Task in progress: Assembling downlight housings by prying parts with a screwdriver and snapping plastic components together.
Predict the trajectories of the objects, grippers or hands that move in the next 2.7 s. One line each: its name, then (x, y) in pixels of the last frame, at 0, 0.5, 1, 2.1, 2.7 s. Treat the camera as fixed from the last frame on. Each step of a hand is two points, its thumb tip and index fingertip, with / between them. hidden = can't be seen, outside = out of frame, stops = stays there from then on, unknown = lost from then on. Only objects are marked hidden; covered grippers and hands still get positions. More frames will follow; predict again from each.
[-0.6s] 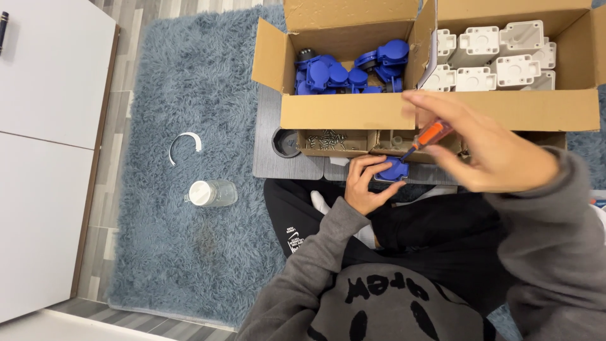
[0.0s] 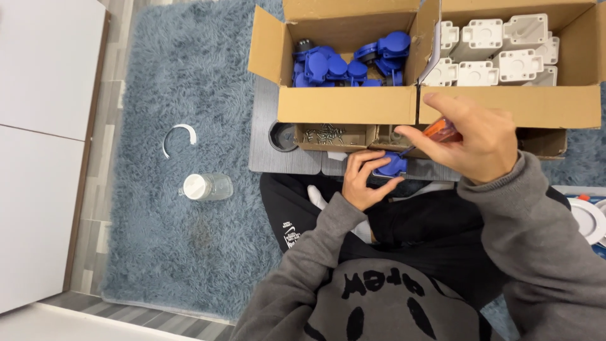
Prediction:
orange-handled screwdriver: (434, 134) (465, 134) (395, 132) (470, 192) (472, 210)
small metal screw: hidden hidden hidden (364, 156) (371, 191)
left hand: (400, 178)/(388, 159) (400, 177)/(388, 159) (401, 177)/(389, 157) (357, 176)/(349, 157) (370, 195)/(374, 189)
right hand: (404, 123)/(431, 94) (464, 139)/(495, 93) (390, 135)/(410, 125) (492, 199)/(534, 200) (497, 221)/(528, 213)

